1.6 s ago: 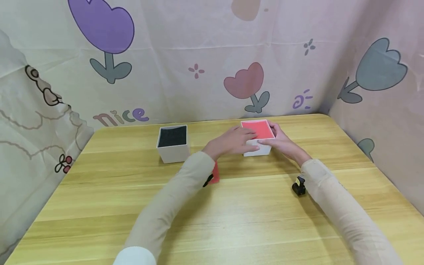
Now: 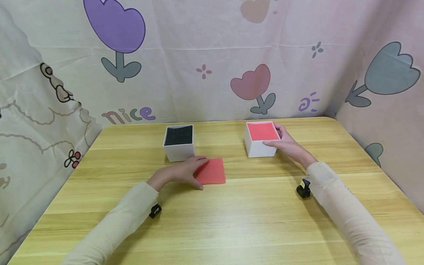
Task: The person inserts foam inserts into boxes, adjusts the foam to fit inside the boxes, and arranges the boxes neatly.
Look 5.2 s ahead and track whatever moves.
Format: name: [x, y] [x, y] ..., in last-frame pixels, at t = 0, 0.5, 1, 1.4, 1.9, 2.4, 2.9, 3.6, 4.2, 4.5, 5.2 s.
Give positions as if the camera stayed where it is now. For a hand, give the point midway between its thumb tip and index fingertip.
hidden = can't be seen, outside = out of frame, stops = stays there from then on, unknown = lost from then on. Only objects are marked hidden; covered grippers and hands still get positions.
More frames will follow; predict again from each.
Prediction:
red square foam insert: [211, 171] [212, 173] [219, 166] [228, 152] [247, 132] [259, 127] [263, 129] stops
left hand: [202, 174] [202, 174] [209, 167] [219, 153] [237, 134] [250, 128] [255, 129] [256, 131] [255, 130] [256, 131] [271, 147]

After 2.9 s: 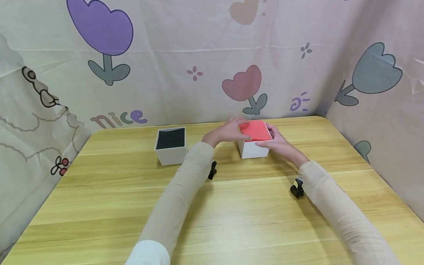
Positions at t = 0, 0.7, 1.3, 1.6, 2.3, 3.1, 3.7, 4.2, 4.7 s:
left hand: [247, 130] [248, 132] [248, 131] [249, 132] [264, 147] [249, 134] [246, 134] [247, 136] [259, 135]

